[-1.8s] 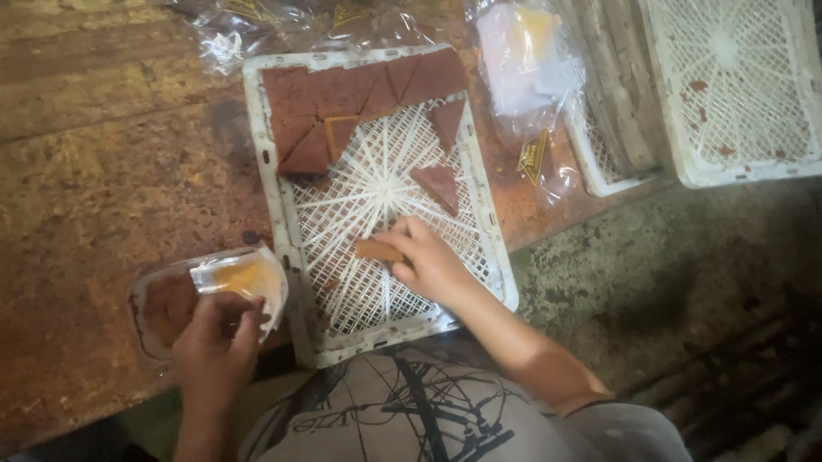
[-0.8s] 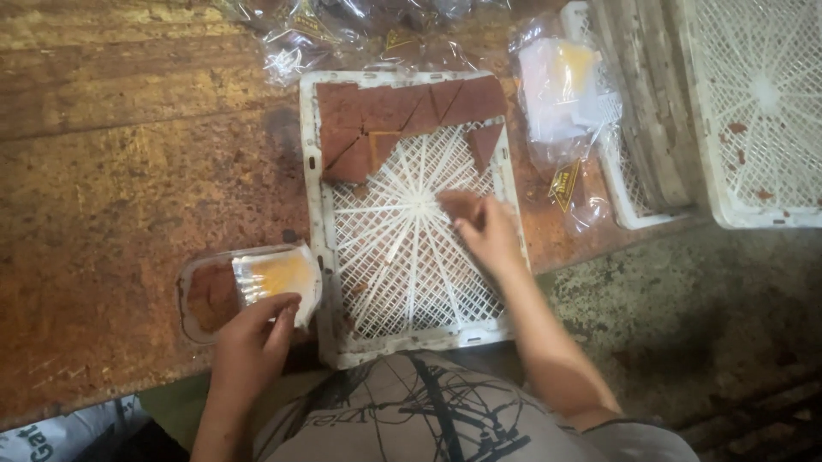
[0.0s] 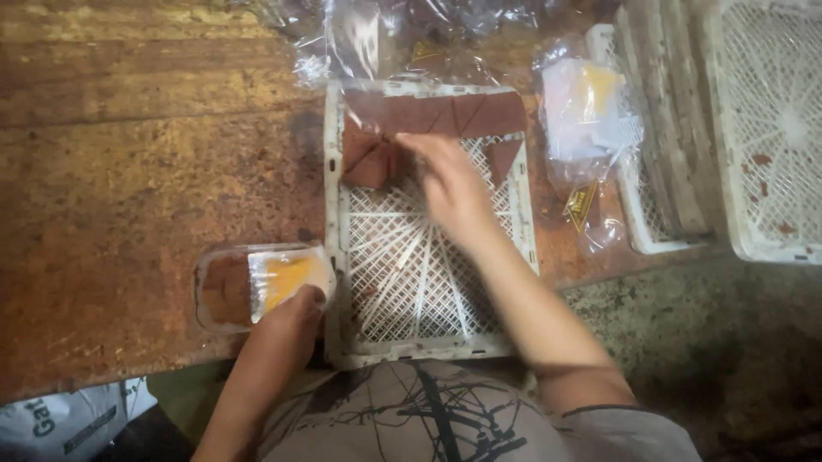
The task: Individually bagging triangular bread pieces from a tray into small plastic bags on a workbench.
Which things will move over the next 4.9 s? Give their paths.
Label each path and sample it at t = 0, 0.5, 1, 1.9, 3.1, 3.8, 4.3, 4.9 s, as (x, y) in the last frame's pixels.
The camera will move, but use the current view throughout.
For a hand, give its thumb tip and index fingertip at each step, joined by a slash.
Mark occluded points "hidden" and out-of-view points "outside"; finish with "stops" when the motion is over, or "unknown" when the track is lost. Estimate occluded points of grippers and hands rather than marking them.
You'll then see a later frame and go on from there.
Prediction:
triangular brown bread piece: (402, 159) (366, 229) (364, 65) hidden hidden hidden hidden hidden
triangular brown bread piece: (371, 168) (371, 168) (371, 168) (357, 249) hidden hidden hidden hidden
triangular brown bread piece: (358, 145) (358, 145) (358, 145) (358, 145) (338, 278) (408, 309) (402, 310) hidden
small clear plastic bag: (290, 278) (288, 275) (369, 61) hidden hidden hidden hidden hidden
small clear plastic bag: hidden hidden (288, 280) (300, 257) hidden hidden hidden hidden
small clear plastic bag: hidden hidden hidden hidden (293, 273) (408, 306) (397, 308) hidden
left hand: (313, 317)/(313, 310) (308, 297)/(320, 266) (324, 313)/(326, 277) (340, 294)/(343, 237) (327, 300)/(338, 260) (325, 307)/(326, 299) (329, 304)/(327, 298) (320, 310)/(327, 294)
right hand: (431, 167)/(404, 138) (361, 235)/(359, 208) (389, 160)/(378, 112) (375, 269)/(367, 251) (377, 290)/(340, 273) (414, 234)/(404, 221) (431, 326)/(401, 282) (489, 184)/(516, 157)

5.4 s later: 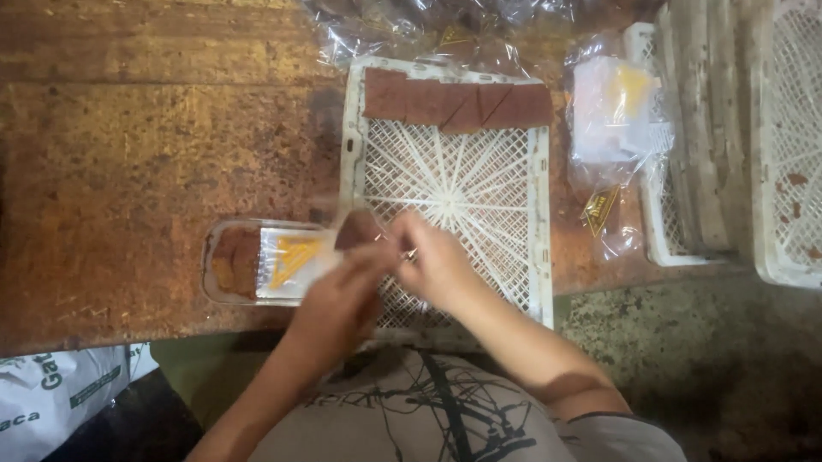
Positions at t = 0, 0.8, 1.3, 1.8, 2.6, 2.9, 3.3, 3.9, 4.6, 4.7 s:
triangular brown bread piece: (502, 121) (464, 135) (390, 250) (386, 263) (390, 188) hidden hidden hidden hidden hidden
triangular brown bread piece: (481, 127) (451, 139) (374, 257) (372, 256) (368, 255) (359, 260) (339, 272) hidden hidden hidden
triangular brown bread piece: (468, 126) (443, 154) (377, 289) (376, 290) (374, 293) (374, 293) (380, 290) (387, 285) (340, 280) (338, 284)
triangular brown bread piece: (449, 142) (433, 171) (377, 326) (359, 332) stops
small clear plastic bag: hidden (298, 260) (301, 257) (329, 260) (395, 181) hidden hidden hidden hidden hidden
left hand: (377, 295)/(395, 264) (326, 290)/(328, 286) (327, 290)/(327, 279) (367, 302)/(382, 268) (345, 304)/(354, 277) (326, 286)/(323, 284) (322, 283)/(326, 243) (335, 287)/(324, 281) (314, 285)/(339, 247) (297, 273)/(319, 240)
right hand: (384, 265)/(389, 242) (447, 159)/(459, 129) (389, 269)/(395, 234) (381, 277)/(389, 229) (412, 224)/(396, 181) (372, 258)/(365, 197) (358, 291)/(333, 268) (385, 299)/(393, 268) (369, 289)/(352, 281) (378, 294)/(360, 286)

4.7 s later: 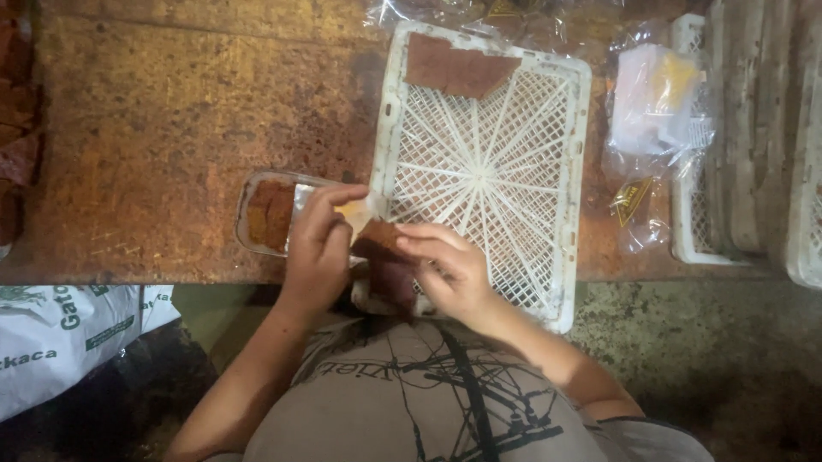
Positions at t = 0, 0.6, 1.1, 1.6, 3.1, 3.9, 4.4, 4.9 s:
triangular brown bread piece: (396, 284) (387, 272) (381, 264) (394, 242) hidden hidden hidden hidden
triangular brown bread piece: hidden hidden hidden hidden (466, 71) (443, 176) (447, 211) hidden
triangular brown bread piece: hidden hidden hidden hidden hidden (501, 90) (501, 90) (457, 134)
small clear plastic bag: (342, 214) (401, 242) hidden hidden hidden hidden hidden hidden
small clear plastic bag: hidden (324, 223) (334, 216) (362, 219) hidden hidden hidden hidden
small clear plastic bag: hidden hidden hidden hidden (332, 220) (340, 214) (444, 212) hidden
left hand: (339, 224)/(365, 193) (463, 322)/(496, 324) (361, 243)/(354, 239) (393, 254)/(408, 213) (355, 260)/(354, 252) (364, 241)/(381, 204) (399, 246)/(417, 226) (346, 248)/(349, 247)
right hand: (412, 256)/(397, 245) (409, 230)/(430, 185) (385, 288)/(379, 217) (398, 262)/(394, 233) (450, 85)/(452, 70) (456, 192)/(462, 163) (455, 188)/(435, 186) (453, 160)/(454, 107)

